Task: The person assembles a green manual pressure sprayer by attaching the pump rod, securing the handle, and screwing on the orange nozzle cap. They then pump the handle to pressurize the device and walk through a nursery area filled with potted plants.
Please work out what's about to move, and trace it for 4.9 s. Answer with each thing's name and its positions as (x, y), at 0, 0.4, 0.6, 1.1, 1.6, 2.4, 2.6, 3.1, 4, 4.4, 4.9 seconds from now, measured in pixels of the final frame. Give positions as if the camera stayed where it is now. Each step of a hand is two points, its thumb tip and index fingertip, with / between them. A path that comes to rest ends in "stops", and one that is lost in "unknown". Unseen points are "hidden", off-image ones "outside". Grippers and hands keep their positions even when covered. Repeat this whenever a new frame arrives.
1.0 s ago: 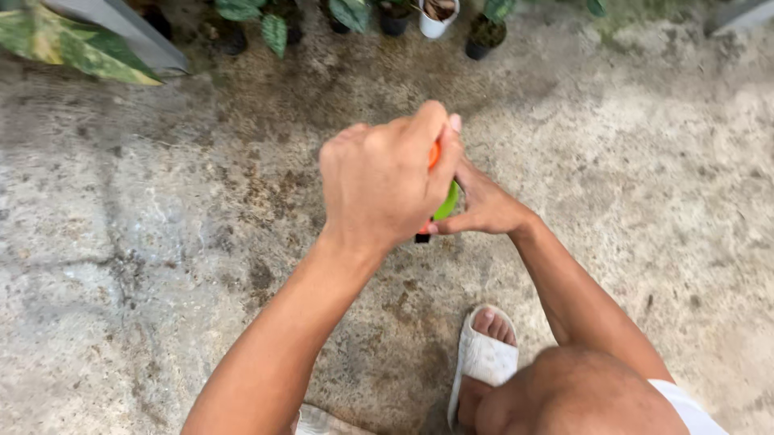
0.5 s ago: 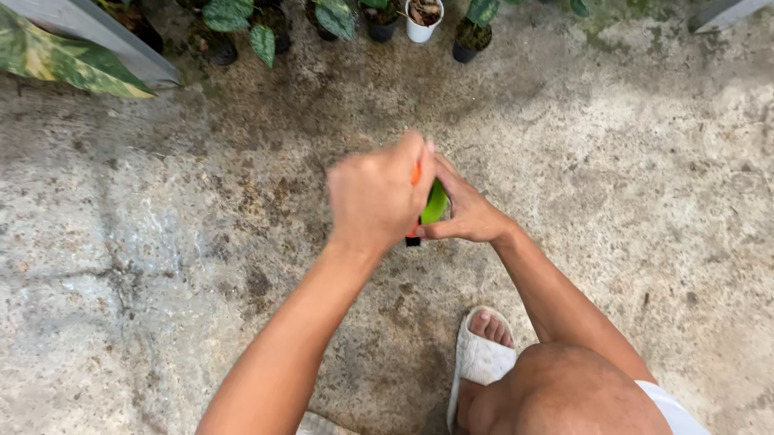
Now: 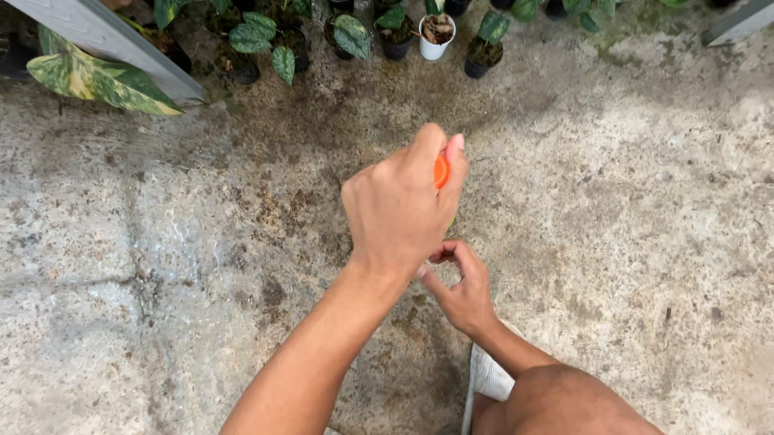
green pressure sprayer with orange pump handle: (433, 205) (442, 207) (444, 212) (440, 222) (439, 220) (434, 230) (424, 210) (427, 212) (433, 194) (430, 181) (433, 198)
left hand: (464, 134)/(443, 162) (479, 144)/(450, 173) (481, 146)/(452, 171) (472, 155)/(445, 180) (471, 158)/(449, 184) (465, 177)/(445, 175) (467, 185)/(442, 186) (462, 182)/(438, 187) (452, 173)/(459, 133) (431, 178)/(458, 122) (421, 164)/(452, 113)
right hand: (418, 269)/(434, 251) (420, 259)/(415, 238) (444, 245)/(433, 241) (449, 245)/(439, 245) (443, 222)/(436, 237) (454, 225)/(440, 255) (459, 218)/(443, 249) (460, 214)/(442, 243) (450, 201)/(439, 230) (434, 191)/(423, 223) (441, 202)/(428, 234)

